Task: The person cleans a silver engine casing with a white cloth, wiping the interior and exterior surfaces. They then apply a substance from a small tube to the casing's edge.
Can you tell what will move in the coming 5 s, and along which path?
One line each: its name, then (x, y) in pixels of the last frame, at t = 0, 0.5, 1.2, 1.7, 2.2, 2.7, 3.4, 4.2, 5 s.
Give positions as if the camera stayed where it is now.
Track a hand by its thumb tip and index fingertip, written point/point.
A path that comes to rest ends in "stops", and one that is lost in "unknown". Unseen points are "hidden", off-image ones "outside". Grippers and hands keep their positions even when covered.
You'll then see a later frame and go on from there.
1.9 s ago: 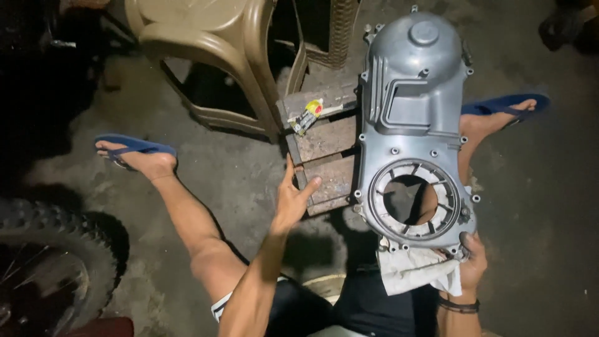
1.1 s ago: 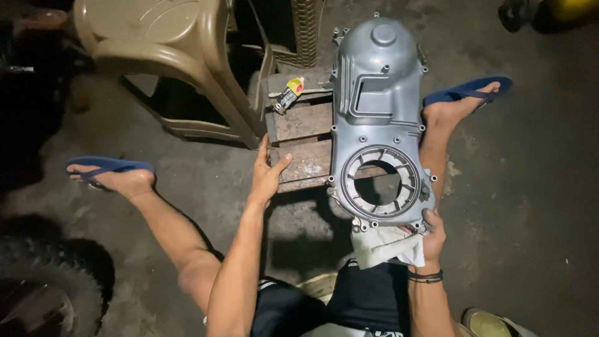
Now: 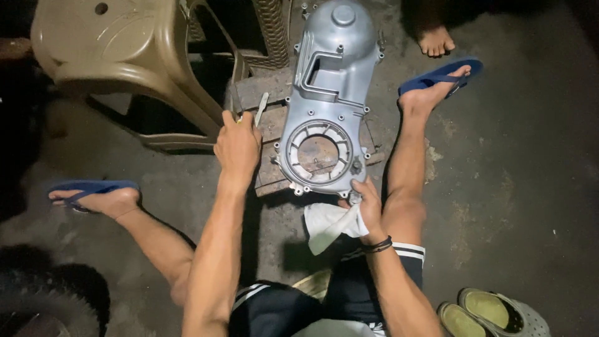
silver engine casing: (329, 101) (324, 107) (315, 111) stops
white cloth: (332, 225) (336, 237) (371, 234) (383, 227) (254, 191) (250, 87) (233, 97) stops
small yellow and black tube: (240, 120) (240, 129) (241, 140) (182, 181) (189, 244) (253, 267) (309, 287) (321, 336) outside
thin cream toothbrush: (260, 110) (254, 118) (261, 117) (249, 128) stops
left hand: (253, 128)/(248, 126) (251, 137)/(246, 133) (258, 134)/(252, 122) (243, 157)/(221, 139) (254, 199)/(242, 190) (253, 105)/(225, 76) (311, 245)/(297, 228) (324, 252)/(322, 240) (324, 261)/(321, 249)
right hand: (355, 183)/(354, 176) (339, 188)/(338, 179) (404, 183)/(392, 175) (418, 178)/(399, 154) (284, 220)/(290, 194) (336, 247)/(331, 235) (323, 232)/(317, 225) (332, 246)/(333, 222) (331, 254)/(325, 238)

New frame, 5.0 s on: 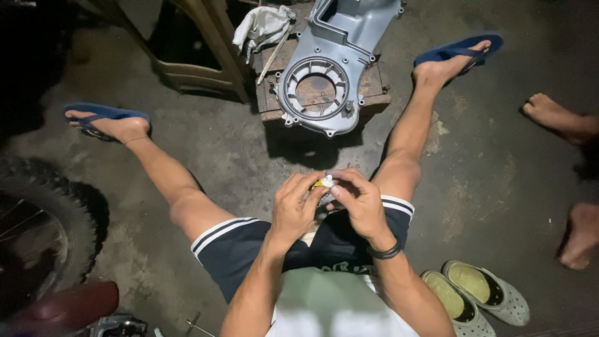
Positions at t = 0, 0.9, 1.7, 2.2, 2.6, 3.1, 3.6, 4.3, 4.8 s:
small yellow and black tube: (324, 185) (290, 197) stops
left hand: (326, 186)/(325, 175) (289, 190)/(288, 185) stops
right hand: (332, 186)/(329, 173) (340, 152)/(354, 123) (332, 156)/(333, 121) (343, 149)/(343, 117) (341, 148)/(337, 117) (347, 153)/(340, 124) (343, 148)/(337, 116) (345, 150)/(339, 118) (356, 152)/(351, 123)

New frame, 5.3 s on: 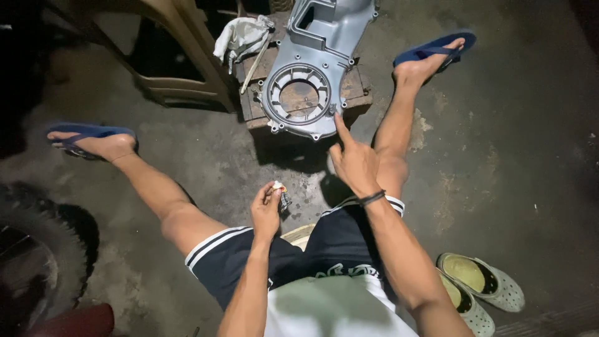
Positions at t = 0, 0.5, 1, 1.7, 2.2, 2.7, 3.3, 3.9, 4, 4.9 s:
small yellow and black tube: (282, 196) (256, 119) (260, 118) (261, 118) (259, 120) (258, 119) (259, 120) stops
left hand: (280, 192)/(276, 184) (252, 113)/(246, 104) (257, 110)/(254, 103) (257, 113)/(254, 104) stops
right hand: (338, 146)/(337, 114) (342, 149)/(340, 114) (340, 152)/(337, 116) (339, 157)/(336, 120) (338, 155)/(343, 118) (329, 162)/(338, 124) (334, 155)/(342, 122) (335, 154)/(342, 118) (333, 159)/(337, 122) (323, 172)/(322, 138)

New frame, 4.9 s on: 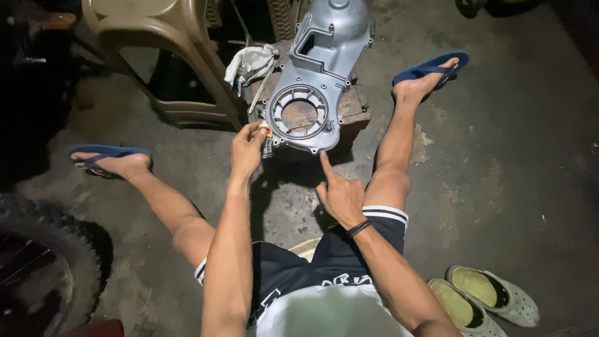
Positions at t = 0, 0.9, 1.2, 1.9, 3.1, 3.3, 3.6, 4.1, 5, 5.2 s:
right hand: (326, 183)/(323, 151) (326, 184)/(327, 151) (318, 185)/(321, 153) (322, 180)/(322, 148) (326, 168)/(310, 142) (331, 165)/(314, 140) (338, 165)/(314, 142) (343, 152)/(312, 140) (335, 164)/(318, 139) (346, 162)/(329, 135)

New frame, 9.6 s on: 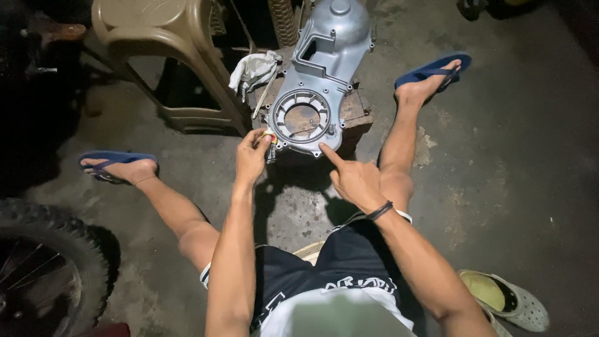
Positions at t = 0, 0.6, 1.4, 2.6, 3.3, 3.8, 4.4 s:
right hand: (339, 171)/(324, 143) (339, 169)/(323, 142) (344, 156)/(314, 141) (319, 159)/(295, 142) (338, 162)/(319, 140) (347, 157)/(327, 134) (353, 159)/(339, 133)

